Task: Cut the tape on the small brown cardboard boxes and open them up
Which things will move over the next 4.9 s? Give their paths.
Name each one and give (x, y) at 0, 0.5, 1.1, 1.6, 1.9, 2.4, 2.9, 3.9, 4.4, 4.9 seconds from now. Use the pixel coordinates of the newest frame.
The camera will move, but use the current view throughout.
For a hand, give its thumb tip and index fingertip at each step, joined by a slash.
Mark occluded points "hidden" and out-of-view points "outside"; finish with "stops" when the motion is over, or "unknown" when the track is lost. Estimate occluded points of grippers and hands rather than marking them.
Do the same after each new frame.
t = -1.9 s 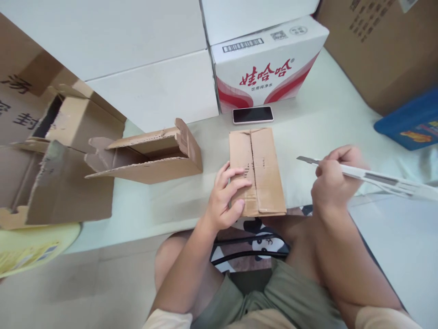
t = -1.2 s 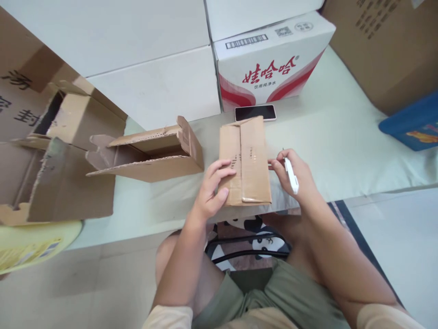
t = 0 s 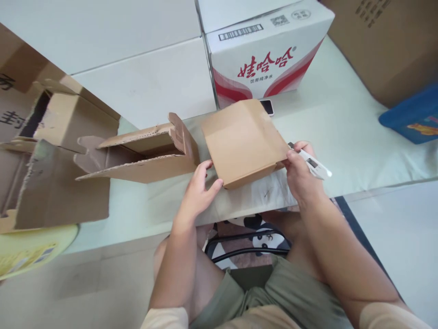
white utility knife: (311, 162) (299, 164) (297, 164) stops
left hand: (220, 179)/(215, 163) (221, 177)/(216, 185) (224, 178)/(213, 191) (222, 178)/(212, 190) (222, 178)/(212, 190) (223, 178)/(213, 190) (221, 176)/(212, 189) (221, 175)/(216, 188) stops
right hand: (284, 154)/(293, 153) (275, 159)/(286, 154) (275, 158)/(285, 155) (275, 157)/(283, 156) (275, 158)/(283, 155) (274, 157)/(282, 156) (274, 158)/(278, 157) stops

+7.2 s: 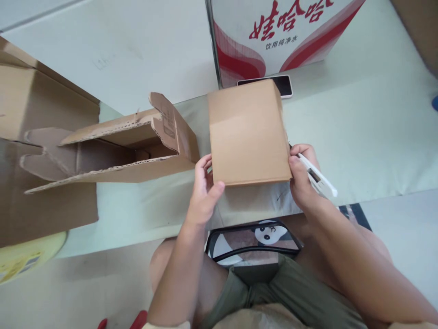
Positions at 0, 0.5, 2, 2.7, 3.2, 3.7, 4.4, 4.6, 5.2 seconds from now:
small taped brown cardboard box: (248, 133) (247, 130) (246, 138) (292, 151) (285, 160) (302, 186) (284, 154) (282, 145) (278, 143)
white utility knife: (315, 174) (335, 170) (313, 179) outside (365, 176) (388, 201) outside outside outside
left hand: (224, 181)/(214, 156) (204, 165)/(198, 149) (225, 191)/(187, 148) (220, 177)/(229, 175) (232, 172)/(238, 172) unknown
right hand: (292, 155)/(290, 157) (310, 151)/(317, 150) (283, 173)/(296, 161) (397, 179)/(385, 168) (324, 153)/(347, 148) (323, 170)/(336, 164) (423, 168)/(398, 156) outside/(399, 171) (338, 191)/(337, 195)

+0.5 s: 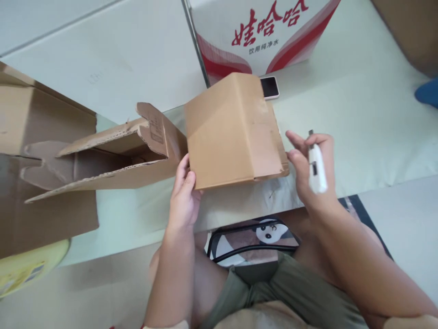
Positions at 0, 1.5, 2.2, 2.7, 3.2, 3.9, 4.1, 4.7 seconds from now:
small taped brown cardboard box: (234, 133) (232, 140) (273, 150) (271, 159) (281, 183) (267, 153) (265, 144) (261, 143)
white utility knife: (316, 165) (298, 176) (437, 203) (341, 169) (358, 193) (431, 194) outside (399, 233)
left hand: (194, 168)/(189, 153) (213, 192)/(175, 153) (210, 179)/(220, 176) (222, 173)/(230, 173) unknown
right hand: (291, 149)/(300, 148) (269, 172)/(281, 159) (355, 171)/(351, 162) (302, 151)/(324, 144) (298, 167)/(311, 160) (379, 160)/(362, 150) (415, 183)/(361, 163) (313, 185)/(310, 190)

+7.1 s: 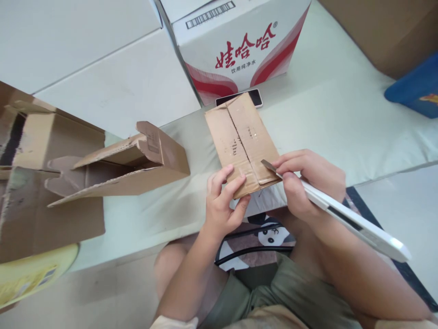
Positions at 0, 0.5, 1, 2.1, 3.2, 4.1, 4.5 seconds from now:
small taped brown cardboard box: (242, 144) (243, 144) (244, 145) (252, 144) (239, 179) (232, 184) (232, 184)
white utility knife: (337, 212) (336, 213) (352, 214) (321, 176) (292, 180) (279, 185) (280, 186)
left hand: (247, 196)/(244, 177) (248, 195)/(245, 178) (246, 194)/(244, 178) (232, 195)/(233, 178) (211, 198)/(220, 191) (224, 204)/(238, 186) (219, 204)/(229, 187)
right hand: (281, 174)/(274, 181) (282, 175)/(278, 182) (287, 176)/(285, 184) (289, 151)/(297, 144) (255, 188)/(261, 159) (250, 185)/(249, 166) (250, 184)/(248, 168)

